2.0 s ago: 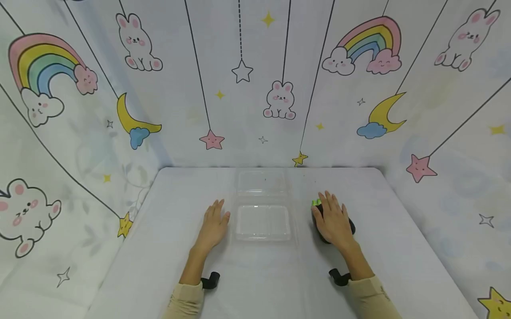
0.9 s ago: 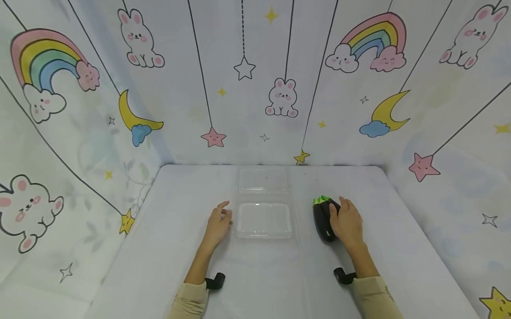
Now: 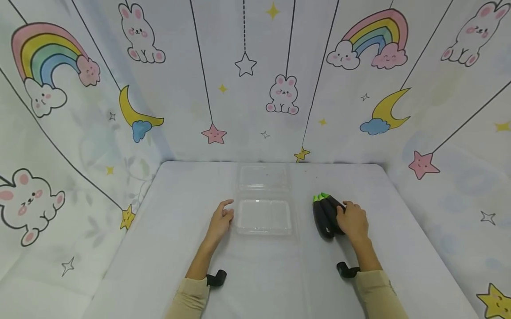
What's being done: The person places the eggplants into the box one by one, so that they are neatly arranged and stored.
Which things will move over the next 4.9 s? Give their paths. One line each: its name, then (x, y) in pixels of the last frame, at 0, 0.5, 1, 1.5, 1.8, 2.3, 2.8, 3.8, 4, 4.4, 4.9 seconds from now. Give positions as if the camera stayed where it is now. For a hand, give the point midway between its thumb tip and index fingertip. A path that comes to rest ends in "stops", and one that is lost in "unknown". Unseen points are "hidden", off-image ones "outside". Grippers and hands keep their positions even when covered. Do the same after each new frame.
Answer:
dark purple eggplant with green stem: (339, 210) (339, 210) (340, 207) (341, 201) (340, 198) (336, 192) (327, 188) (302, 188) (296, 189) (288, 187) (282, 190)
right hand: (345, 206) (344, 206) (345, 204) (346, 198) (345, 195) (340, 190) (332, 187) (306, 187) (300, 187) (291, 186) (286, 188)

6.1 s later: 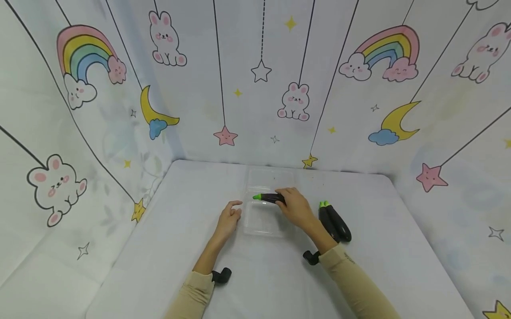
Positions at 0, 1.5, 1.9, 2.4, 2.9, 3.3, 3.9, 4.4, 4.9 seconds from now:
right hand: (277, 198) (273, 204) (273, 203) (278, 200) (288, 195) (299, 193) (320, 198) (335, 207) (342, 214)

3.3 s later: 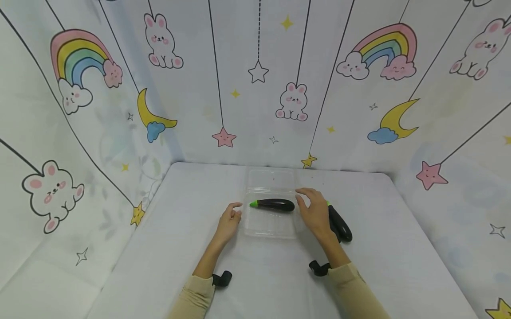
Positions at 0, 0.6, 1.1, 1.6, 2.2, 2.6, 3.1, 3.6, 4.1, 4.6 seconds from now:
dark purple eggplant with green stem: (339, 222) (339, 222) (339, 222) (339, 222) (339, 221) (339, 221) (341, 215) (339, 208) (336, 202) (327, 197)
right hand: (299, 194) (319, 198) (334, 207) (342, 214) (341, 219) (343, 218) (344, 214) (343, 208) (341, 203) (333, 199)

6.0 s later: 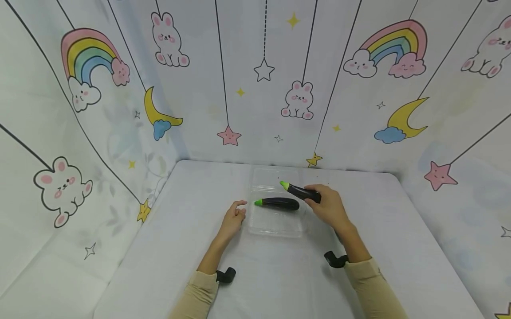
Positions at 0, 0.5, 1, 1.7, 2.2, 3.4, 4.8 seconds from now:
dark purple eggplant with green stem: (302, 193) (294, 195) (287, 199) (279, 205) (278, 206) (278, 210) (280, 211)
right hand: (308, 195) (300, 197) (292, 200) (283, 207) (283, 209) (280, 211) (319, 207)

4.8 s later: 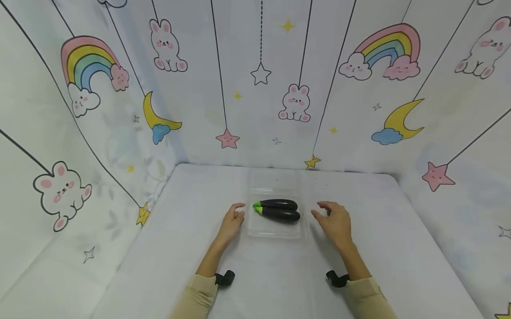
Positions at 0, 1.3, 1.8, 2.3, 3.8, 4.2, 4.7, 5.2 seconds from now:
dark purple eggplant with green stem: hidden (337, 223) (338, 225) (337, 225) (323, 205) (313, 204) (299, 203) (285, 208)
right hand: (317, 208) (340, 222) (342, 224) (341, 224) (330, 209) (320, 208) (307, 207) (294, 211)

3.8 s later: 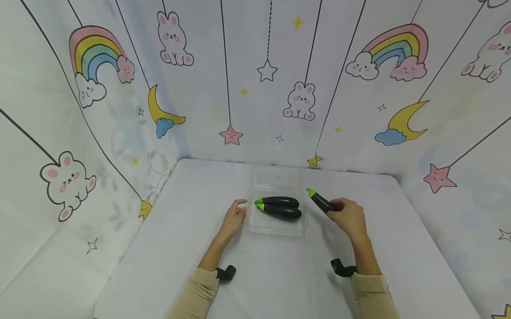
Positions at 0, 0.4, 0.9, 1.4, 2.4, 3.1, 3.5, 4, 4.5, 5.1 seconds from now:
dark purple eggplant with green stem: (325, 204) (315, 203) (301, 202) (287, 206) (280, 216) (280, 218) (280, 220) stops
left hand: (248, 205) (247, 205) (248, 205) (248, 205) (248, 205) (248, 204) (248, 204) (247, 196) (251, 188) (253, 186)
right hand: (332, 208) (323, 207) (310, 205) (297, 209) (287, 219) (285, 222) (286, 215) (308, 191) stops

